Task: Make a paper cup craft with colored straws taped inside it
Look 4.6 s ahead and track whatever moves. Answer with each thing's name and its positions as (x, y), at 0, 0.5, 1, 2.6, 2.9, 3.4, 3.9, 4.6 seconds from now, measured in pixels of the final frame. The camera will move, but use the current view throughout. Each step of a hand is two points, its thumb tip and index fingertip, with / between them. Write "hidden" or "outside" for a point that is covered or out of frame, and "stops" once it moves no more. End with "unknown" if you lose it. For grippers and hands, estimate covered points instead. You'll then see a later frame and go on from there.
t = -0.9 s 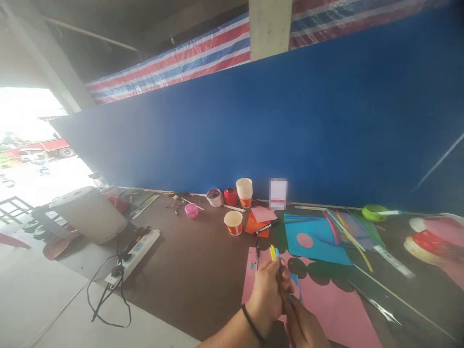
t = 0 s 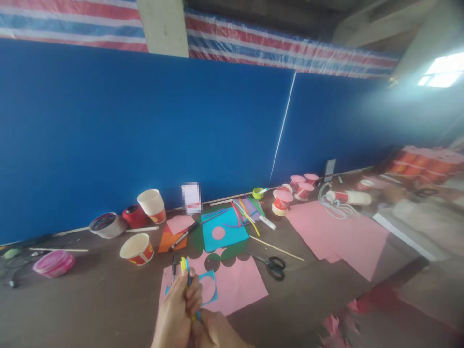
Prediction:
bundle of yellow and blue straws: (189, 290) (188, 294) (180, 303) (197, 324) (196, 322) (199, 314) (196, 317) (202, 291)
left hand: (191, 267)/(194, 277) (188, 268)/(191, 277) (183, 271)/(190, 282) (204, 315)/(209, 325) (204, 305)/(212, 317) (202, 305)/(213, 311) (203, 304)/(215, 311) (207, 275)/(220, 276)
right hand: (190, 321)/(194, 337) (189, 330)/outside (199, 317)/(201, 324) (200, 300)/(206, 303) (204, 287)/(208, 297) (203, 292)/(199, 290) (200, 287)/(198, 295) (204, 260)/(206, 268)

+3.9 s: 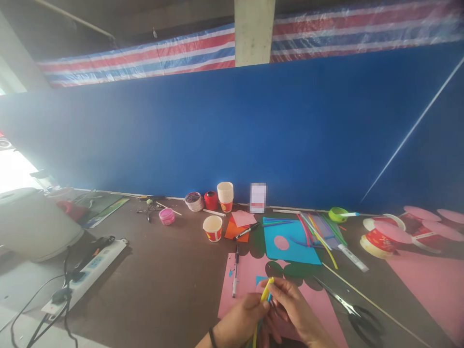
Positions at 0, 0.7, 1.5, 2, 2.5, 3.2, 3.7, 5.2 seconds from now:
bundle of yellow and blue straws: (261, 307) (266, 286) (272, 279) (273, 283) (271, 286) (267, 287) (261, 288) (263, 291)
left hand: (270, 300)/(279, 314) (274, 274)/(284, 281) (276, 286)/(279, 288) (280, 293)/(281, 297) (278, 306)/(275, 302) (274, 276)/(276, 284) (272, 270)/(272, 281) (274, 271)/(277, 281)
right hand: (269, 282)/(263, 287) (271, 257)/(270, 266) (285, 251)/(280, 255) (284, 252)/(280, 260) (274, 258)/(274, 272) (270, 260)/(270, 269) (266, 264)/(264, 262) (268, 263)/(266, 266)

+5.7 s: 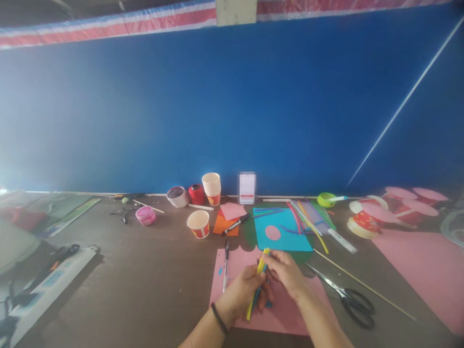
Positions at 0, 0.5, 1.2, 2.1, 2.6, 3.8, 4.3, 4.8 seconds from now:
bundle of yellow and blue straws: (257, 283) (263, 275) (263, 271) (255, 289) (254, 284) (257, 293) stops
left hand: (269, 271)/(270, 279) (267, 273)/(272, 284) (265, 281)/(275, 274) (267, 286)/(268, 283) (263, 267)/(261, 277) (264, 272)/(275, 283) (267, 276)/(277, 287) (266, 268)/(274, 278)
right hand: (261, 254)/(262, 264) (272, 246)/(270, 253) (276, 244)/(274, 249) (259, 261)/(262, 270) (259, 259)/(260, 267) (261, 258)/(263, 272) (260, 259)/(262, 270) (261, 260)/(268, 276)

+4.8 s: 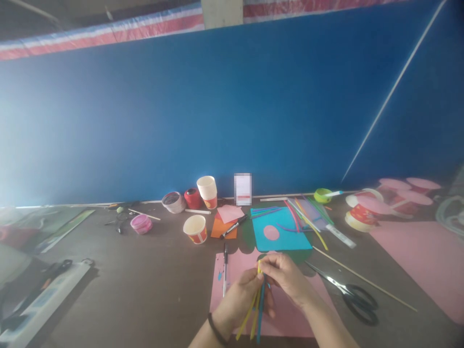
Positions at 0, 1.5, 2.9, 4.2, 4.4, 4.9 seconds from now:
bundle of yellow and blue straws: (257, 298) (254, 304) (254, 313) (260, 326) (261, 327) (273, 322)
black-handled scissors: (348, 292) (348, 292) (339, 291) (309, 307) (309, 307) (324, 301)
left hand: (264, 271)/(273, 280) (263, 269)/(271, 282) (263, 277)/(270, 293) (273, 288)/(280, 307) (272, 289)/(281, 308) (288, 285)/(295, 304)
right hand: (259, 263)/(267, 278) (258, 261)/(260, 268) (359, 307)/(353, 303) (311, 328)/(319, 316) (313, 330)/(319, 318) (325, 323)/(337, 316)

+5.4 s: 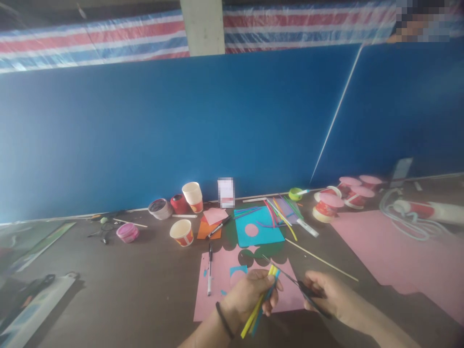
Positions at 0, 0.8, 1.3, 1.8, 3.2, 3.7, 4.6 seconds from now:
bundle of yellow and blue straws: (262, 301) (250, 287) (241, 277) (233, 267) (235, 273) (237, 268) (239, 272)
black-handled scissors: (301, 286) (303, 262) (302, 268) stops
left hand: (275, 274)/(281, 289) (250, 256)/(256, 264) (238, 249)/(245, 254) (227, 247)/(232, 248) (230, 249)/(239, 251) (232, 250)/(242, 248) (236, 258)/(247, 250)
right hand: (300, 302)/(313, 298) (313, 272)/(318, 271) (295, 261)/(297, 267) (240, 293)/(248, 301) (242, 283)/(245, 287) (239, 283)/(237, 297) (241, 287)/(239, 302)

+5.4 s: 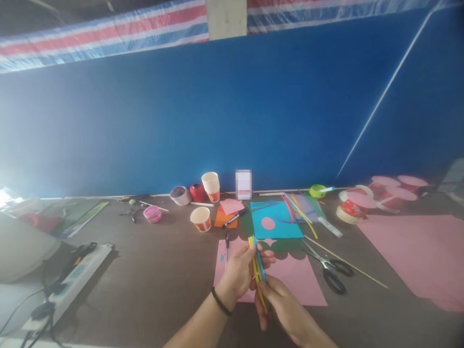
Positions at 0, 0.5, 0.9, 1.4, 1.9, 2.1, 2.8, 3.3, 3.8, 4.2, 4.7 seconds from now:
bundle of yellow and blue straws: (258, 272) (263, 281) (263, 284) (271, 290) (228, 279) (144, 282) (145, 288) (242, 284) (256, 287) (255, 288) (252, 285)
roll of clear tape: hidden hidden hidden (132, 283) (132, 283) (140, 281) (156, 275) (253, 273) (272, 265) (269, 265) (261, 260)
left hand: (256, 243)/(261, 250) (260, 247)/(268, 249) (261, 250)/(267, 256) (268, 258)/(278, 266) (228, 251)/(231, 260) (160, 257)/(156, 266) (161, 273)/(161, 265) (264, 273)/(261, 268) (273, 269)/(268, 253) (271, 266)/(267, 262) (256, 250)/(255, 253)
right hand: (258, 276)/(252, 291) (260, 262)/(263, 282) (259, 268)/(253, 290) (265, 274)/(256, 283) (259, 288)/(252, 289) (262, 286)/(256, 288) (256, 295)/(252, 299) (264, 269)/(257, 265) (278, 261)/(270, 260) (274, 261)/(266, 255) (269, 267)/(267, 259)

